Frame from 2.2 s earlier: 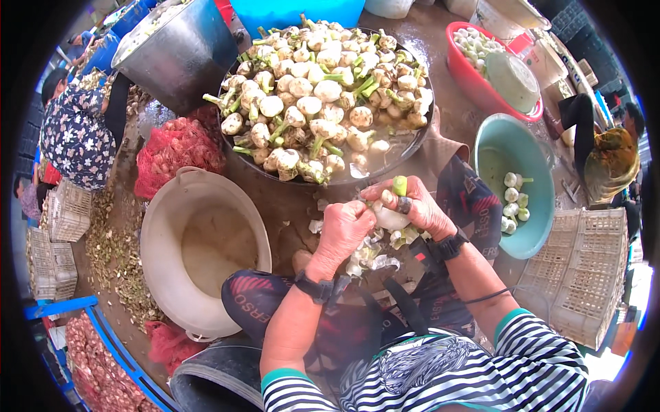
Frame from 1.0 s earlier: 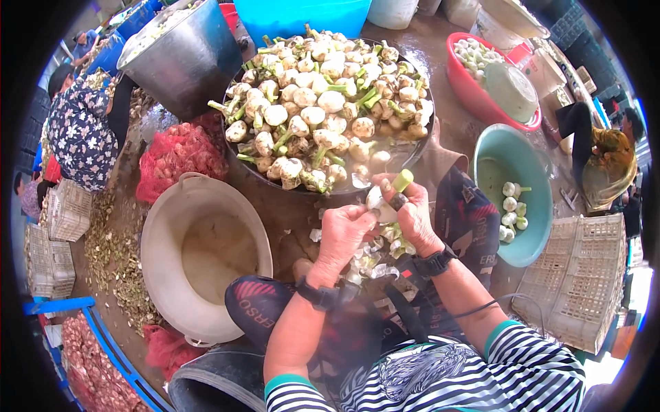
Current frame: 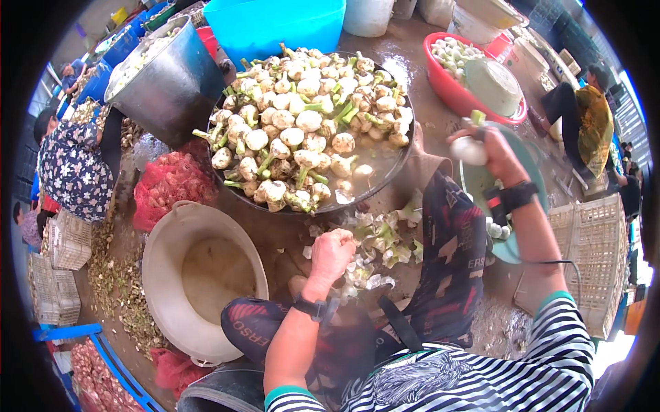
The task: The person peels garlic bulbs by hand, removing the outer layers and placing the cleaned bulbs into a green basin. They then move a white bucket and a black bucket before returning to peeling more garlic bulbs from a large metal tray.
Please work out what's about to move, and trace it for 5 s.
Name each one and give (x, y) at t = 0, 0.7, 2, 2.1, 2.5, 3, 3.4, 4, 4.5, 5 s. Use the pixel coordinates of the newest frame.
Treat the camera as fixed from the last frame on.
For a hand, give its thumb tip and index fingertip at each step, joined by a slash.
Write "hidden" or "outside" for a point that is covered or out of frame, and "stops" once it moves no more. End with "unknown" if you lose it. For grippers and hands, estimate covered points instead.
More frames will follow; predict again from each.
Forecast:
small garlic bulb with thin stem: hidden hidden (347, 208) (346, 204) (352, 211) (375, 198) (365, 224) (388, 205) (370, 212) (320, 188)
left hand: (352, 239)/(352, 237) (362, 234)/(364, 231) (322, 217)/(320, 206) (323, 215)/(321, 205) (335, 219)/(334, 215) (361, 246)/(354, 227) (354, 223)/(356, 227) (357, 232)/(353, 245) (356, 216)/(358, 215) (340, 213)/(345, 219)
right hand: (471, 122)/(457, 136) (348, 171)/(333, 164) (349, 206)/(347, 185) (356, 187)/(340, 196) (351, 188)/(346, 188) (386, 171)/(369, 172) (361, 205)/(349, 209) (402, 168)/(378, 172) (370, 184)/(356, 190) (312, 195)/(300, 179)

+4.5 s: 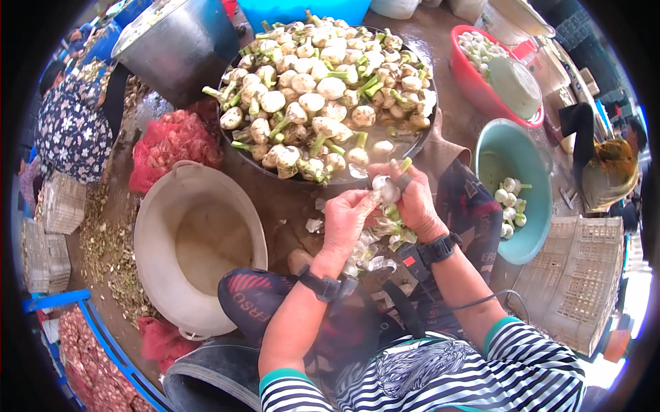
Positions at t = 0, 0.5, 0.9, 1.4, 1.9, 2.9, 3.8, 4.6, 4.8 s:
small garlic bulb with thin stem: (386, 191) (364, 143) (187, 221) stops
garlic bulb with long green stem: (358, 157) (366, 156) (371, 156) (376, 155) (359, 186) (363, 195) (387, 187) (386, 205) (389, 200)
left hand: (372, 192)/(373, 192) (353, 188)/(358, 195) (344, 186)/(350, 193) (368, 194)/(371, 195) (340, 176)/(344, 167) (334, 188)/(338, 176) (361, 187)/(366, 184) (371, 204)/(371, 207) (372, 195)/(376, 199)
right hand: (392, 161)/(376, 165) (329, 165)/(319, 146) (348, 165)/(342, 152) (382, 149)/(384, 146) (376, 191)/(366, 165) (378, 185)/(367, 171) (395, 177)/(382, 157) (381, 189)/(372, 182) (393, 176)/(379, 176)

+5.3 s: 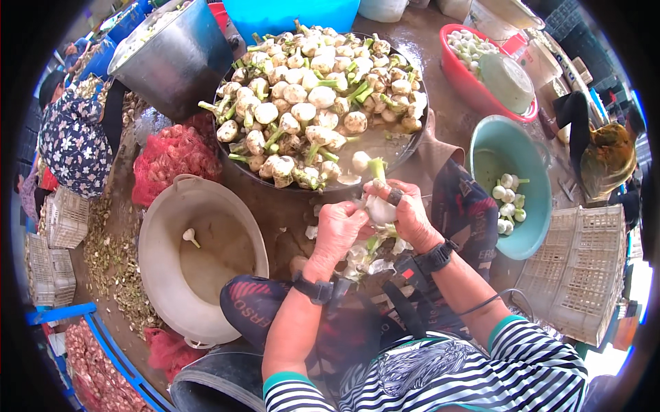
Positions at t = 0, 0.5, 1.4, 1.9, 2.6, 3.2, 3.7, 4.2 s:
garlic bulb with long green stem: (381, 207) (397, 180) (406, 197) (326, 190) (223, 268) stops
left hand: (365, 208)/(369, 213) (334, 193)/(344, 198) (359, 202)/(362, 210) (371, 220)/(368, 212) (350, 182)/(349, 176) (364, 165)/(354, 168) (334, 186)/(329, 168) (324, 202)/(327, 189)
right hand: (386, 187)/(369, 187) (407, 165)/(393, 156) (416, 172)/(390, 170) (316, 185)/(309, 173) (368, 158)/(364, 150) (359, 151)/(352, 146) (353, 173)/(353, 162) (344, 207)/(332, 187)

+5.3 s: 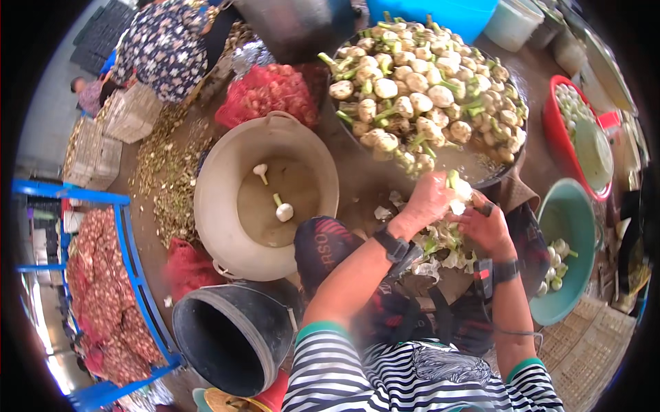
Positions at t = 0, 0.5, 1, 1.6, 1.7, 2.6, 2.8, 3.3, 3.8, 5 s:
garlic bulb with short green stem: (459, 193) (459, 198) (482, 193) (473, 216) (474, 217) (486, 205) (474, 196) (566, 228) hidden hidden
left hand: (454, 186)/(458, 182) (463, 190)/(470, 194) (464, 222)/(450, 212) (456, 216)/(454, 220) (455, 213)/(454, 219) (472, 219)/(467, 221) (456, 203)/(455, 213) (439, 230)/(442, 228) (453, 225)/(455, 216) (449, 159)/(452, 157)
right hand: (476, 195)/(456, 188) (478, 189)/(455, 176) (493, 183)/(483, 168) (474, 191)/(460, 191) (477, 192)/(461, 192) (498, 189)/(477, 179) (481, 182)/(460, 174) (581, 216)/(572, 214) (488, 144)/(486, 129) (453, 191)/(457, 156)

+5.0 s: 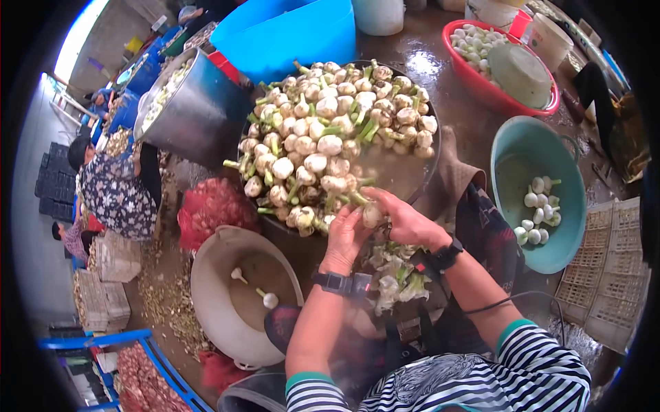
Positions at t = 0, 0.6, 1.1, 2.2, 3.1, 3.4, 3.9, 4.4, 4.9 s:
large garlic bulb with green stem: (372, 214) (364, 246) (372, 249) (410, 216) (393, 248) (394, 250) (396, 241) (396, 243) (428, 217)
left hand: (360, 206)/(365, 200) (356, 237)/(347, 220) (348, 247)/(354, 234) (350, 250)/(351, 246) (384, 250)/(386, 253) (385, 249)/(386, 252) (387, 249)/(393, 250) (376, 246)/(381, 252) (397, 267)/(381, 271)
right hand: (376, 236)/(364, 202) (374, 265)/(350, 232) (385, 257)/(360, 218) (419, 193)/(403, 194) (381, 234)/(377, 232) (382, 236)/(381, 234) (388, 219)/(377, 222) (400, 212)/(379, 223) (444, 190)/(417, 187)

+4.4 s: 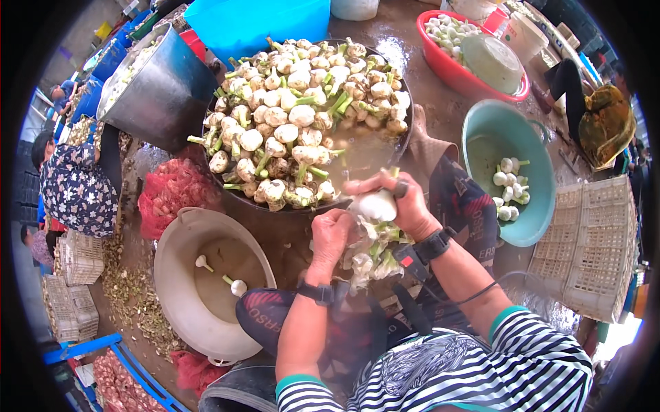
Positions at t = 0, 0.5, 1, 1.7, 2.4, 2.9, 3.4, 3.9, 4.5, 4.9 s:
large garlic bulb with green stem: (376, 206) (404, 183) (375, 192) (361, 204) (483, 146) hidden hidden hidden hidden hidden
left hand: (352, 215)/(357, 221) (373, 238)/(355, 244) (332, 204)/(337, 211) (361, 208)/(352, 216) (358, 227)/(360, 228) (339, 192)/(330, 187) (353, 162)/(351, 156) (360, 191)/(367, 184) (327, 212)/(334, 204) (335, 217)/(347, 200)
right hand: (380, 173)/(358, 185) (420, 156)/(392, 153) (391, 167)/(371, 170) (379, 182)/(360, 188) (501, 135)/(500, 137) (363, 165)/(363, 161) (340, 157)/(332, 153) (360, 179)/(358, 183) (349, 223)/(341, 211) (355, 237)/(350, 218)

